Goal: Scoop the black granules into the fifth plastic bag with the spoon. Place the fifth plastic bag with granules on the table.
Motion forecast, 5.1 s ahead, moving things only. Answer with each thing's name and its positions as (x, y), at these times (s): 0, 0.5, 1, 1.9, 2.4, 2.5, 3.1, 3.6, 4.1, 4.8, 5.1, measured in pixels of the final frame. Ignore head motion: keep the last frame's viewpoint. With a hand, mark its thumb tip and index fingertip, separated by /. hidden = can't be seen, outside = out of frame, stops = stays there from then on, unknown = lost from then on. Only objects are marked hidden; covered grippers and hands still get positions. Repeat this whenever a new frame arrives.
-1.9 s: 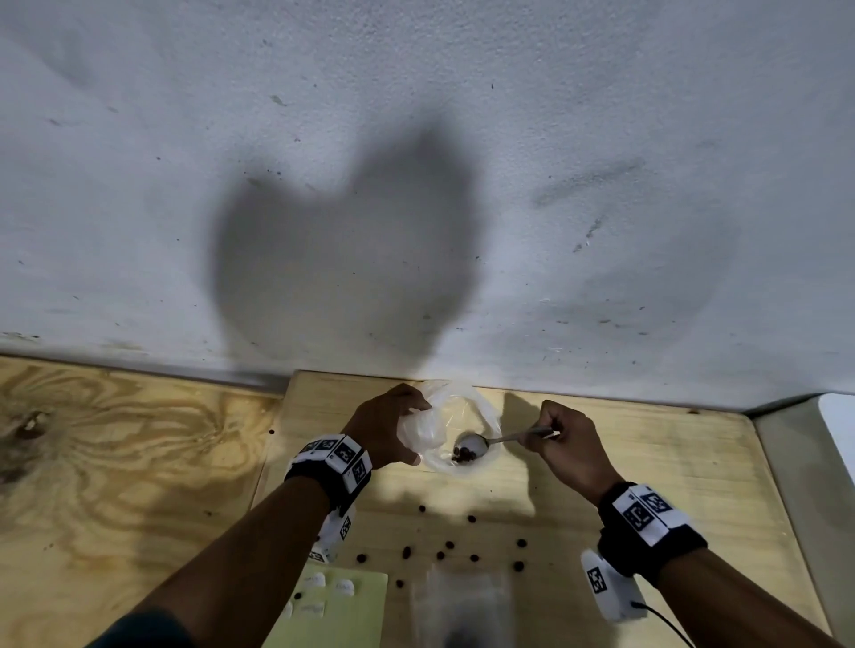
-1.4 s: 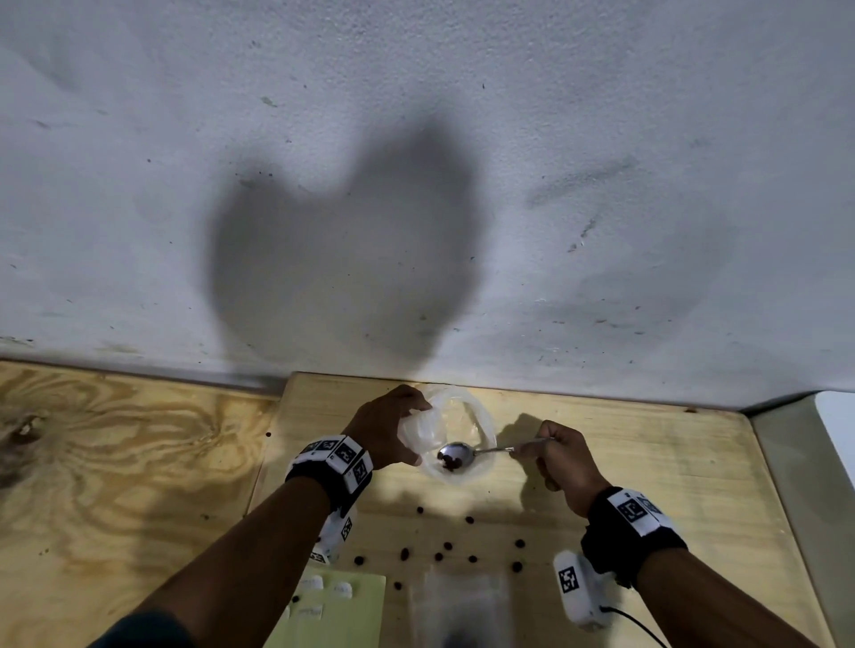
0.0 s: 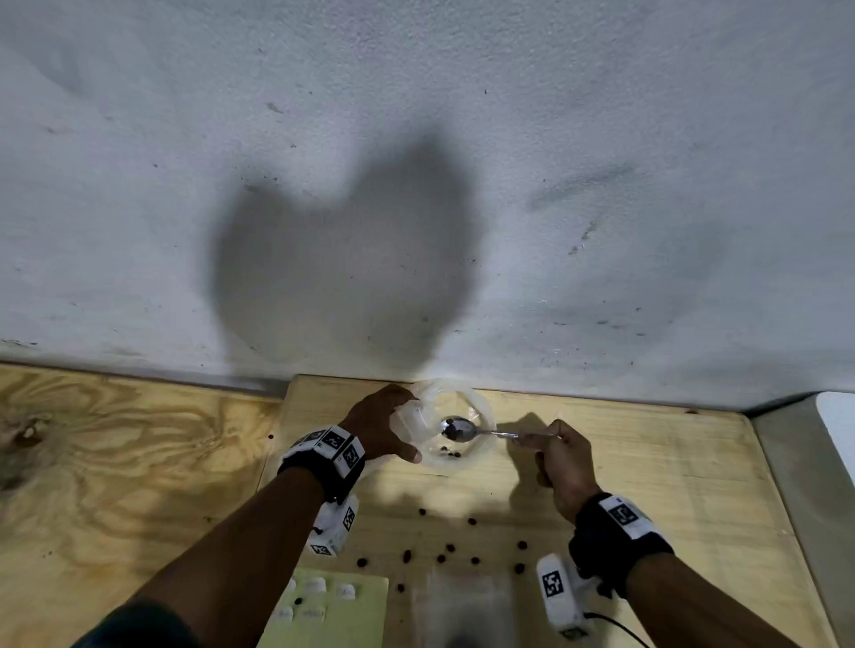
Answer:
metal spoon: (489, 432) (490, 438) (481, 448) (510, 402) (480, 398) (502, 391) (492, 422) stops
clear zip bag with black granules: (414, 422) (418, 423) (424, 422) (426, 422) (427, 426) (428, 428) (411, 423) (412, 466) (413, 509) (445, 634) outside
left hand: (419, 457)/(417, 402) (422, 459)/(419, 403) (430, 459)/(424, 400) (440, 460)/(424, 398) (442, 465)/(425, 399) (441, 470)/(426, 400) (436, 470)/(416, 386) (450, 448)/(434, 378) (398, 418)/(384, 434) (385, 539)/(400, 552) outside/(330, 615)
right hand: (524, 444)/(546, 449) (515, 441)/(542, 445) (507, 452)/(537, 447) (552, 406)/(587, 404) (499, 401)/(523, 403) (525, 390)/(552, 393) (527, 406)/(543, 375) (458, 414)/(460, 429) (443, 440)/(479, 455) outside outside

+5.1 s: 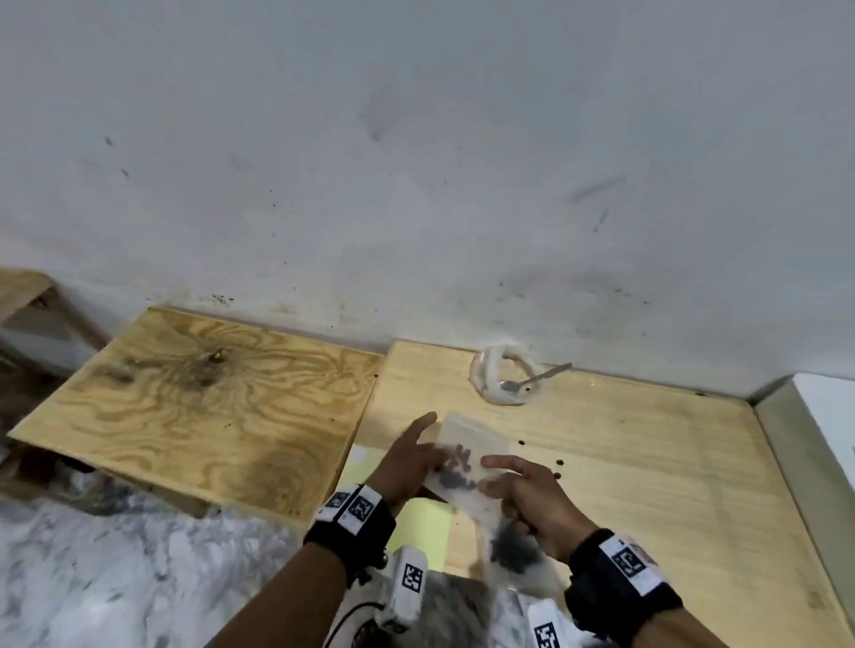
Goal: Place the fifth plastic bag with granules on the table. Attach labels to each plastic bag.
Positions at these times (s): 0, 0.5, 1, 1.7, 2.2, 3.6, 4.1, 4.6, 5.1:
clear zip bag with black granules: (469, 466) (369, 482) (326, 440) (322, 440) (324, 442) (343, 443) (365, 443) (552, 461) (712, 543)
small white label: hidden hidden hidden hidden (389, 460) (355, 414) (371, 415) (550, 434) (713, 522)
left hand: (450, 453)/(444, 415) (360, 479)/(371, 461) (317, 442)/(323, 427) (310, 442)/(318, 422) (314, 434)/(320, 425) (346, 408)/(347, 395) (364, 413)/(364, 389) (539, 450)/(537, 425) (715, 555)/(696, 529)
right hand: (490, 490)/(484, 467) (388, 508)/(382, 477) (407, 474)/(401, 464) (370, 473)/(370, 474) (385, 448)/(386, 454) (350, 411)/(377, 404) (370, 411)/(404, 409) (577, 488)/(578, 469) (729, 571)/(740, 553)

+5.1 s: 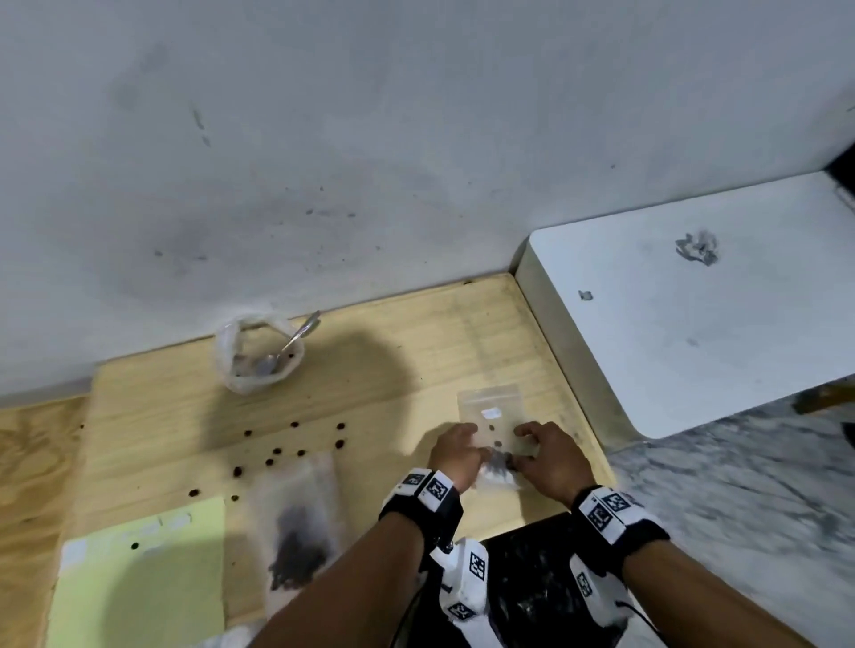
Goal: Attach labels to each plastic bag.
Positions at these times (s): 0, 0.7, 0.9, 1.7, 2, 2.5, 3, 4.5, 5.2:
clear zip bag with black granules: (295, 528) (295, 528) (295, 528) (218, 546) (41, 536) (37, 525) (60, 531) (273, 444) (495, 427)
small white label: hidden (179, 519) (179, 519) hidden hidden (178, 520) (168, 505) (260, 414) (490, 408)
left hand: (491, 451)/(478, 428) (336, 455)/(334, 451) (247, 504)/(242, 507) (184, 543)/(182, 533) (11, 550)/outside outside (5, 526)/(7, 506) (237, 427)/(227, 406) (489, 461)/(474, 429)
right hand: (504, 459)/(515, 432) (384, 472)/(391, 460) (322, 516)/(333, 497) (245, 529)/(246, 520) (166, 520)/(138, 525) (161, 529)/(175, 532) (150, 509)/(157, 519) (275, 462)/(287, 448) (503, 462)/(517, 436)

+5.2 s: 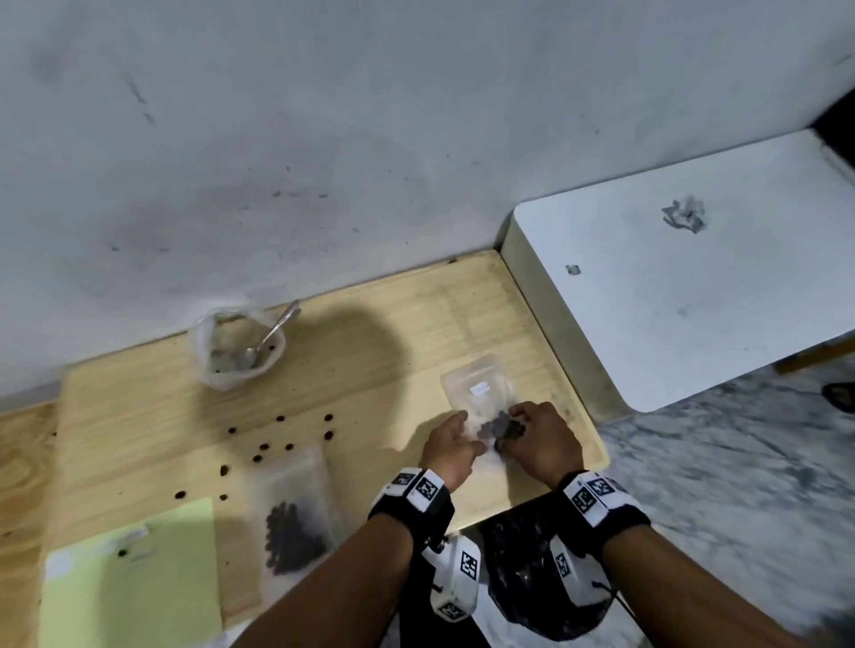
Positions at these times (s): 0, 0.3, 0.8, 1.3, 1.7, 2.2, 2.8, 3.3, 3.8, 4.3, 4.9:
clear zip bag with black granules: (294, 522) (294, 522) (294, 522) (283, 524) (288, 522) (171, 530) outside outside (18, 577) outside (5, 580)
small white label: (136, 532) (136, 532) (136, 532) (136, 532) (136, 532) (136, 532) (136, 532) (135, 532) (135, 532) (134, 532) (58, 522)
left hand: (481, 444)/(465, 412) (452, 430)/(446, 413) (244, 507)/(242, 502) (261, 559)/(262, 536) (259, 548)/(262, 532) (146, 540)/(142, 530) outside outside (1, 578)/outside outside outside
right hand: (495, 444)/(509, 416) (472, 431)/(480, 408) (315, 519)/(344, 485) (295, 550)/(332, 519) (294, 561)/(323, 516) (218, 511)/(200, 508) (117, 547)/(143, 523) (112, 519)/(106, 532) (126, 522)/(117, 528) (110, 552)/(119, 531) (46, 526)/(49, 531)

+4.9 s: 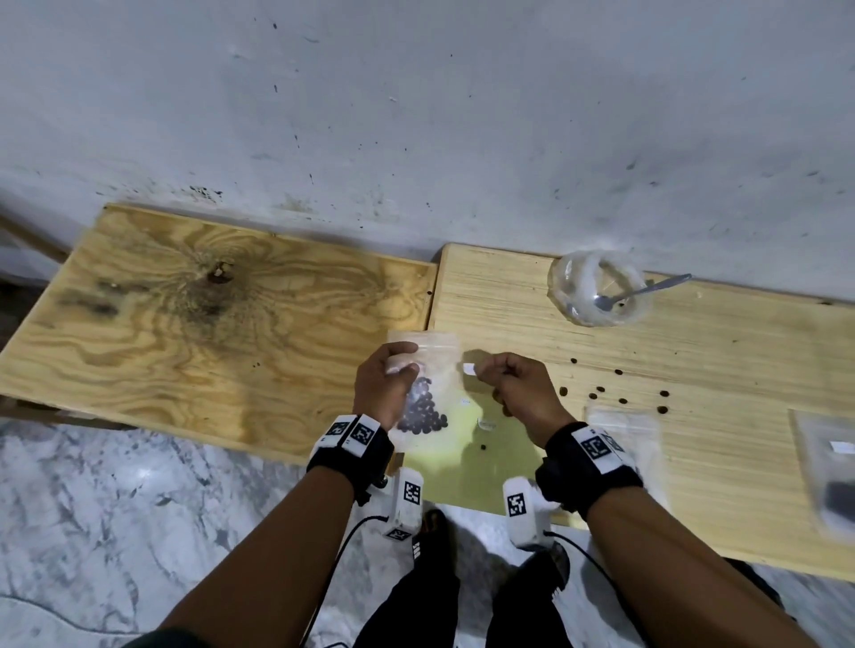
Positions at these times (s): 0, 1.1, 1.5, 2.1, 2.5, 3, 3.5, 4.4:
clear zip bag with black granules: (425, 391) (517, 408) (627, 402) (787, 426) (833, 470) (841, 478) stops
clear zip bag with black granules: (632, 448) (632, 448) (632, 448) (632, 448) (632, 448) (632, 448) (661, 482) (523, 401)
small white label: (469, 369) (520, 377) (634, 373) (797, 390) (838, 439) (842, 445) stops
left hand: (413, 368)/(416, 352) (511, 380)/(522, 361) (639, 363)/(648, 355) (816, 427)/(805, 402) outside (774, 442)/(767, 433) (606, 470)/(595, 461) (504, 401)/(511, 386)
right hand: (478, 369)/(483, 374) (533, 376)/(575, 370) (659, 373)/(701, 374) (842, 462)/(854, 447) outside (775, 479)/(786, 480) (664, 495)/(671, 480) (562, 423)/(556, 403)

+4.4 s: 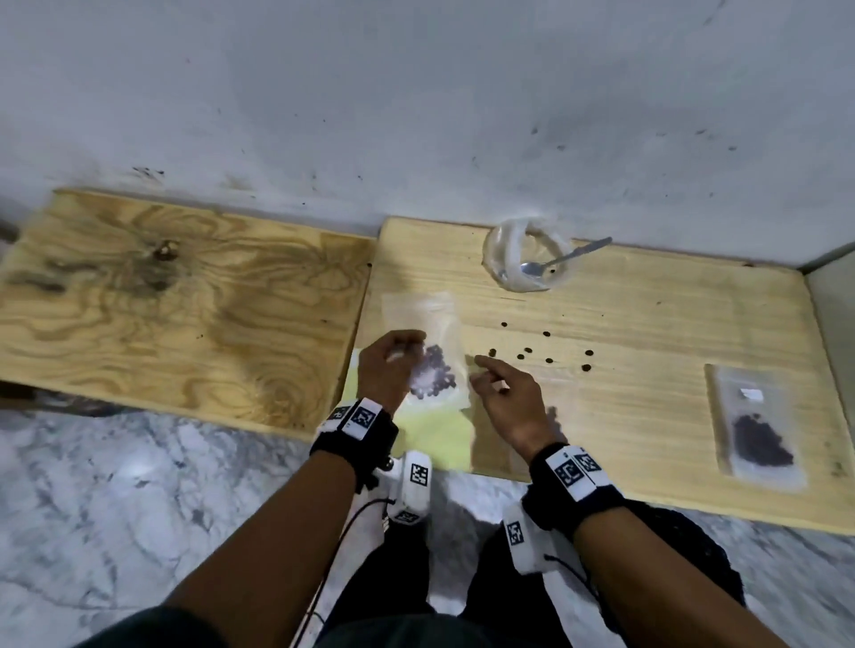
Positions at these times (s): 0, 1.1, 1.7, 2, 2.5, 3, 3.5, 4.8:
clear zip bag with black granules: (425, 351) (320, 339) (361, 359) (361, 361) (361, 357) (421, 353) (659, 375) (764, 425)
small white label: hidden (409, 372) (366, 329) (370, 330) (368, 330) (428, 323) (653, 346) (766, 396)
left hand: (420, 357)/(424, 342) (316, 340)/(320, 329) (356, 349)/(351, 306) (356, 343)/(357, 301) (360, 322)/(358, 303) (418, 321)/(421, 303) (663, 353)/(652, 326) (518, 414)/(512, 410)
right hand: (476, 377)/(471, 359) (412, 373)/(417, 379) (366, 328)/(375, 326) (367, 325)/(377, 320) (371, 325)/(401, 320) (436, 321)/(464, 319) (673, 408)/(690, 396) (574, 441)/(590, 432)

